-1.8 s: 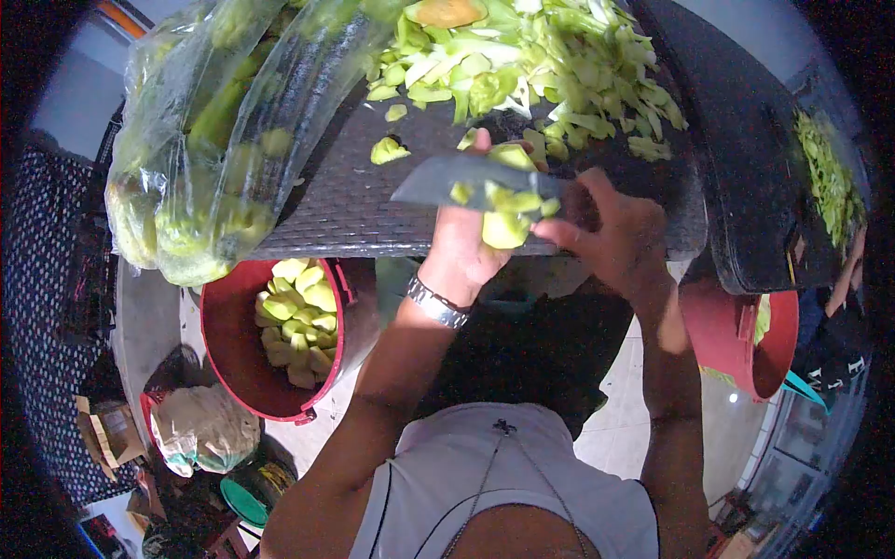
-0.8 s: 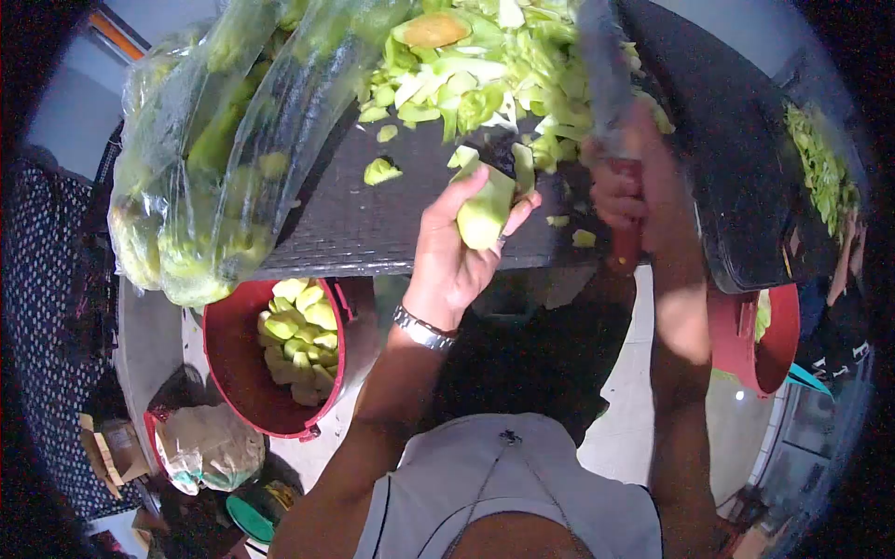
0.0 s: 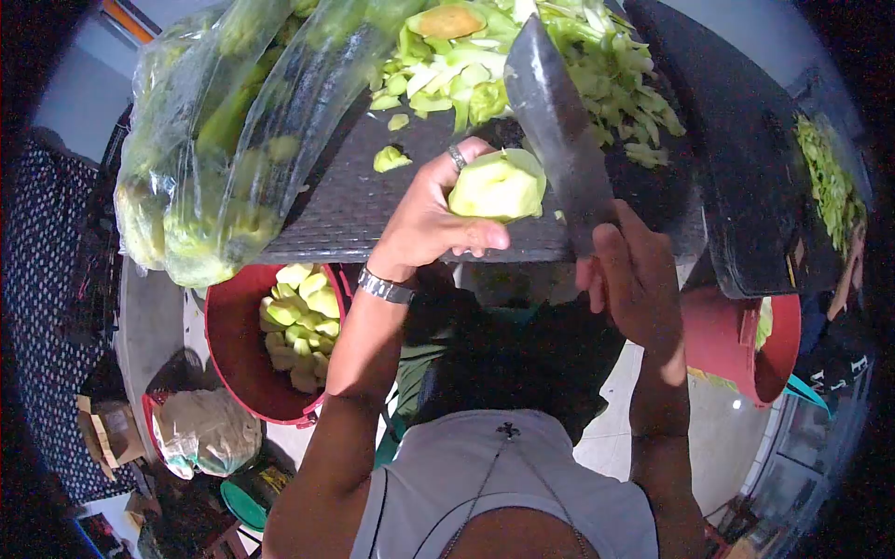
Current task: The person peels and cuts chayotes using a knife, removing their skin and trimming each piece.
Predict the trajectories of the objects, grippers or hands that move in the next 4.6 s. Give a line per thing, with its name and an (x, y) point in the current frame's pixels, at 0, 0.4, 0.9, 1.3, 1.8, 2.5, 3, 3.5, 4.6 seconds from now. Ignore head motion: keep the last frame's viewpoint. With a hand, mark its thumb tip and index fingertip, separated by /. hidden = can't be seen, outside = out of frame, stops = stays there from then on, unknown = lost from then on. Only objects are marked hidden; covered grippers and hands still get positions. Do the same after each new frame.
large knife with red-brown handle: (579, 175) (569, 191) (555, 199) (556, 187) (535, 169) (531, 171) (552, 178) (626, 158) (562, 225)
peeled pale green chayote: (498, 187) (495, 201) (497, 219) (528, 226) (532, 178) (529, 170) (504, 187) (505, 182) (510, 179)
left hand: (514, 244)/(507, 178) (509, 252)/(509, 175) (517, 242)/(511, 194) (541, 205)/(536, 200) (504, 149)/(468, 110) (556, 183)/(517, 148) (514, 203)/(486, 156) (521, 177)/(524, 162) (468, 126)/(514, 138)
right hand: (591, 223)/(583, 236) (584, 239)/(575, 243) (565, 254)/(560, 249) (555, 254)/(566, 234) (547, 208)/(569, 202) (533, 222)/(569, 195) (551, 192)/(569, 207) (622, 166)/(612, 176) (565, 257)/(566, 259)

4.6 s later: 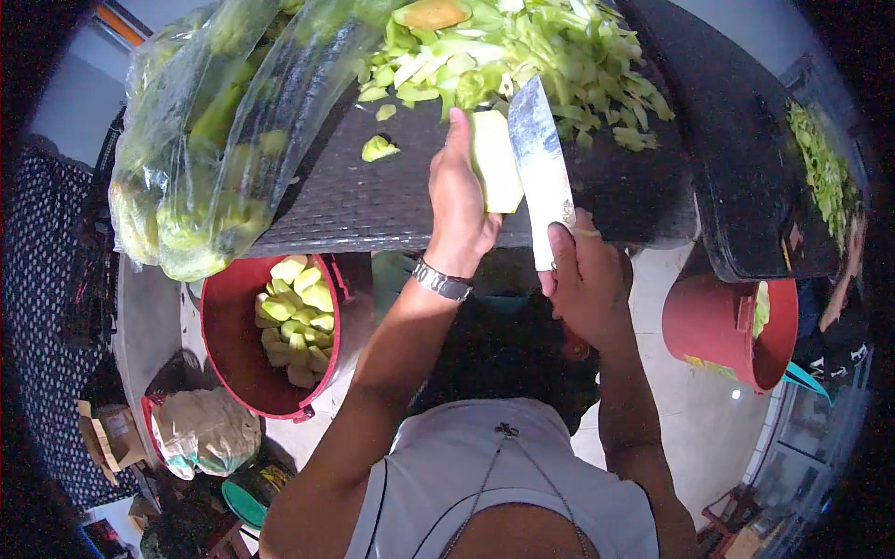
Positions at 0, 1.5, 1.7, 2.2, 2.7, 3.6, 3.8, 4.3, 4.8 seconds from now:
large knife with red-brown handle: (550, 207) (533, 209) (532, 200) (515, 184) (489, 211) (478, 173) (486, 148) (476, 128) (453, 185)
peeled pale green chayote: (495, 162) (501, 184) (491, 174) (482, 157) (489, 159) (487, 157) (458, 142) (426, 134) (447, 133)
left hand: (452, 111)/(499, 122) (494, 142)/(526, 165) (470, 131)/(503, 145) (419, 113)/(479, 96) (417, 116)/(473, 111) (429, 123)/(468, 116) (384, 115)/(434, 106) (374, 105)/(418, 90) (382, 101)/(438, 88)
right hand: (553, 238)/(555, 241) (538, 220)/(525, 240) (540, 223)/(542, 209) (521, 235)/(544, 217) (500, 243)/(527, 223) (484, 207)/(510, 181) (492, 169)/(491, 190) (476, 152)/(489, 168) (462, 221)/(500, 217)

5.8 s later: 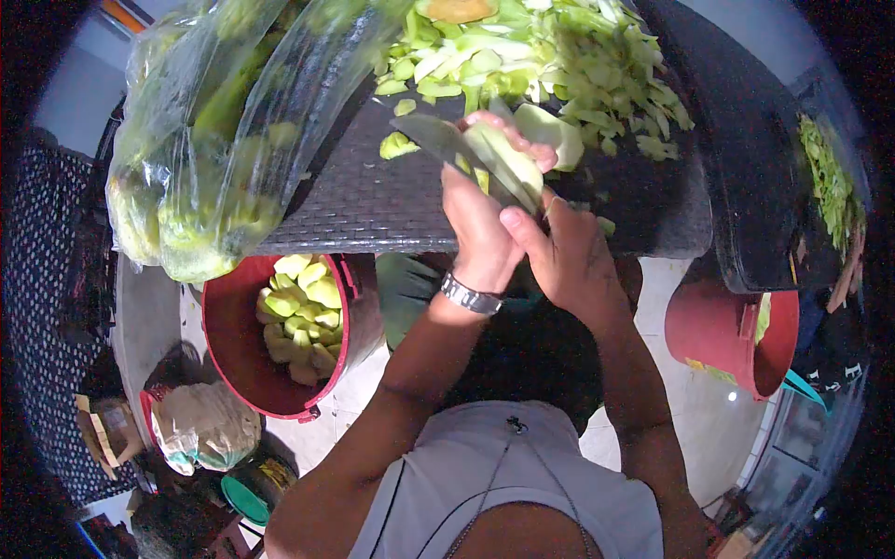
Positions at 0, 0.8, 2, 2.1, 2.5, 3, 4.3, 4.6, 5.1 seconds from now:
large knife with red-brown handle: (492, 184) (555, 169) (536, 213) (537, 209) (535, 211) (563, 150) (726, 142) (635, 119) (524, 186)
peeled pale green chayote: (505, 161) (475, 156) (507, 179) (505, 175) (491, 158) (523, 159) hidden hidden hidden
peeled pale green chayote half: (554, 137) (554, 137) (554, 137) (554, 137) (554, 137) hidden (567, 151) (536, 85) (525, 155)
left hand: (448, 130)/(491, 124) (433, 104)/(481, 113) (473, 113)/(523, 136) (469, 110)/(511, 134) (445, 97)/(497, 107) (499, 103)/(530, 139) (558, 163)/(584, 137) (575, 116)/(557, 94) (540, 163)/(564, 171)
right hand: (513, 219)/(533, 195) (573, 173)/(534, 224) (543, 217)/(533, 239) (543, 209)/(530, 233) (539, 206)/(542, 238) (567, 114)/(547, 143) (710, 157)/(703, 159) (646, 98)/(610, 109) (560, 225)/(571, 143)

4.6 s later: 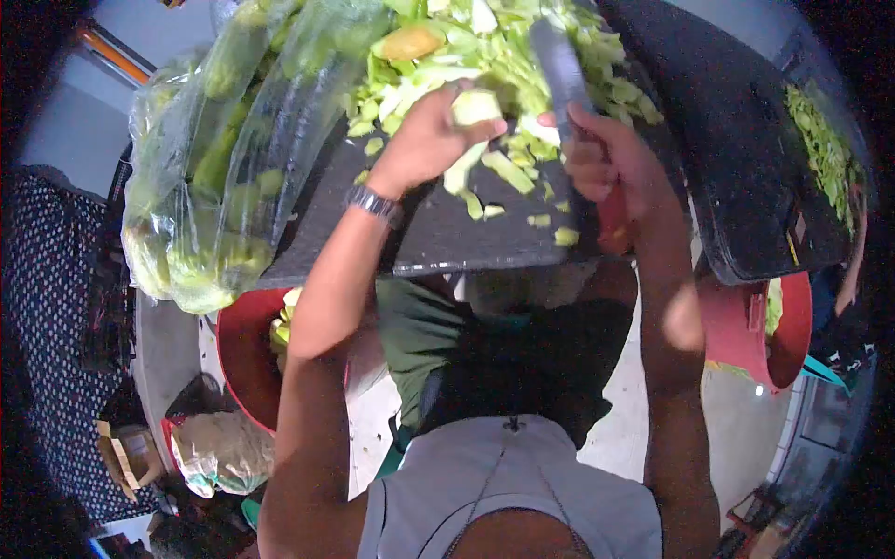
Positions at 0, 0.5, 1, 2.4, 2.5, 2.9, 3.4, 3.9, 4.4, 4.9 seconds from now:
large knife with red-brown handle: (579, 123) (464, 208) (505, 118) (528, 240) (527, 241) (524, 238) (525, 242) (468, 245) (468, 262) (473, 260)
peeled pale green chayote half: (477, 109) (464, 179) (488, 211) (464, 181) (463, 183) (482, 196) (506, 220) (454, 190) (450, 201) (469, 216)
left hand: (511, 133)/(497, 115) (473, 185)/(505, 188) (522, 189)/(522, 205) (419, 145)/(471, 143) (420, 145)/(477, 142) (435, 158)/(511, 142) (470, 172)/(530, 182) (402, 162)/(447, 147) (403, 170)/(443, 169) (410, 193)/(468, 188)
right hand: (587, 99)/(553, 118) (501, 240)/(507, 160) (522, 146)/(526, 126) (535, 256)/(528, 258) (534, 258)/(525, 256) (529, 254)/(517, 251) (530, 248)/(513, 258) (499, 292)/(490, 233) (496, 307)/(488, 260) (493, 292)/(511, 227)

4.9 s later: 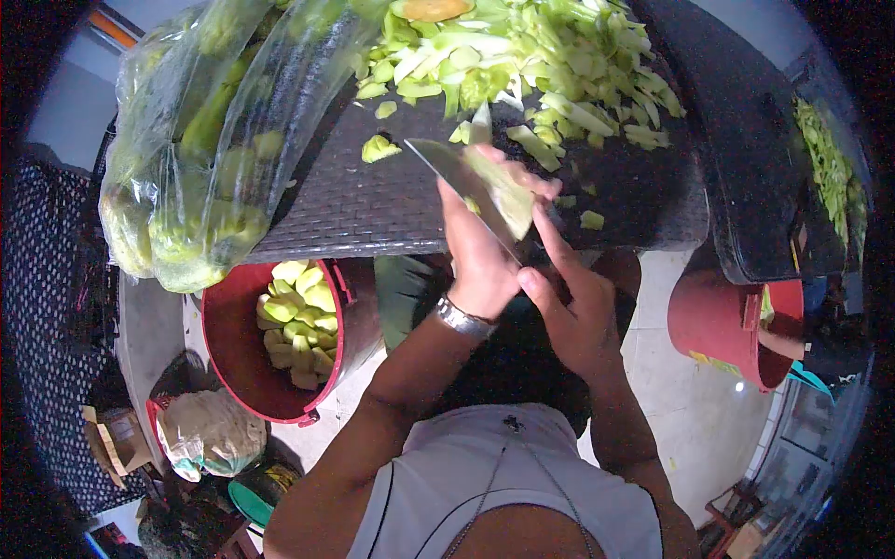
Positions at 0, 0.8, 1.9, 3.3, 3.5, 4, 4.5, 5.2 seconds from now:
large knife with red-brown handle: (503, 240) (554, 154) (631, 158) (590, 81) (596, 88) (532, 152) (608, 89) (520, 190)
peeled pale green chayote half: (502, 191) (459, 168) hidden hidden hidden hidden hidden hidden
whole green unpeeled chayote: hidden hidden hidden (477, 155) (508, 146) (519, 151) (446, 106) (503, 146)
left hand: (436, 161)/(502, 160) (405, 130)/(464, 114) (230, 94)/(221, 93) (515, 180)/(486, 130) (542, 191)/(512, 128) (544, 196)/(520, 138) (315, 79)/(407, 42) (541, 206)/(485, 112)
right hand: (524, 277)/(545, 208) (583, 158)/(549, 195) (628, 173)/(622, 173) (602, 97)/(605, 77) (601, 134)/(604, 119) (579, 168)/(586, 152) (611, 125)/(618, 126) (584, 188)/(598, 183)

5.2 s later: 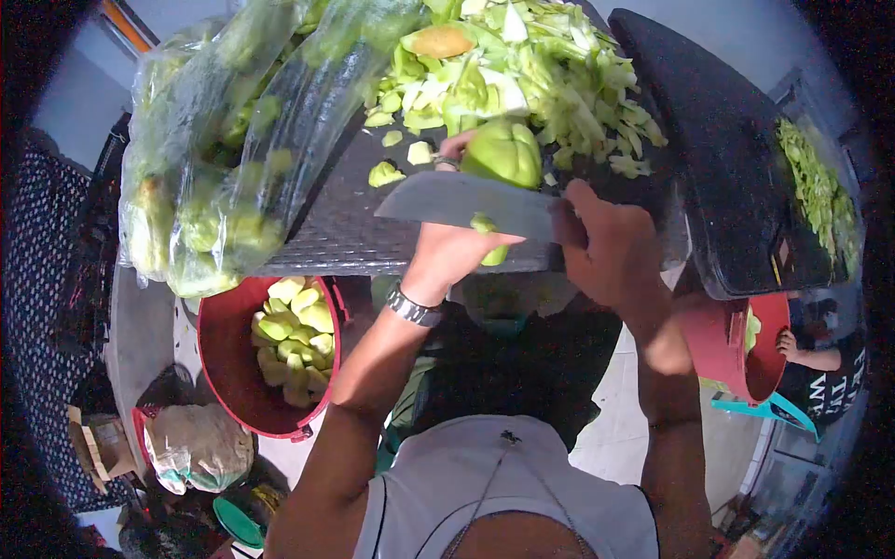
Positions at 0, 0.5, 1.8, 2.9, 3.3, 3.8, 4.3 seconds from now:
large knife with red-brown handle: (515, 214) (587, 127) (609, 135) (553, 132) (621, 130) (596, 146) (624, 149)
whole green unpeeled chayote: (501, 175) (498, 193) (489, 149) (493, 178) (482, 178) (484, 142) (526, 180)
left hand: (532, 228)/(486, 145) (524, 243)/(489, 160) (469, 170)/(448, 102) (522, 220)/(486, 159) (465, 155)/(505, 162) (396, 135)/(472, 110) (498, 138)/(559, 137)
right hand: (570, 212)/(583, 208) (600, 150)/(604, 143) (613, 157)/(618, 157) (579, 158)/(589, 151) (630, 115)/(580, 136) (624, 130)/(558, 161) (644, 160)/(593, 178)

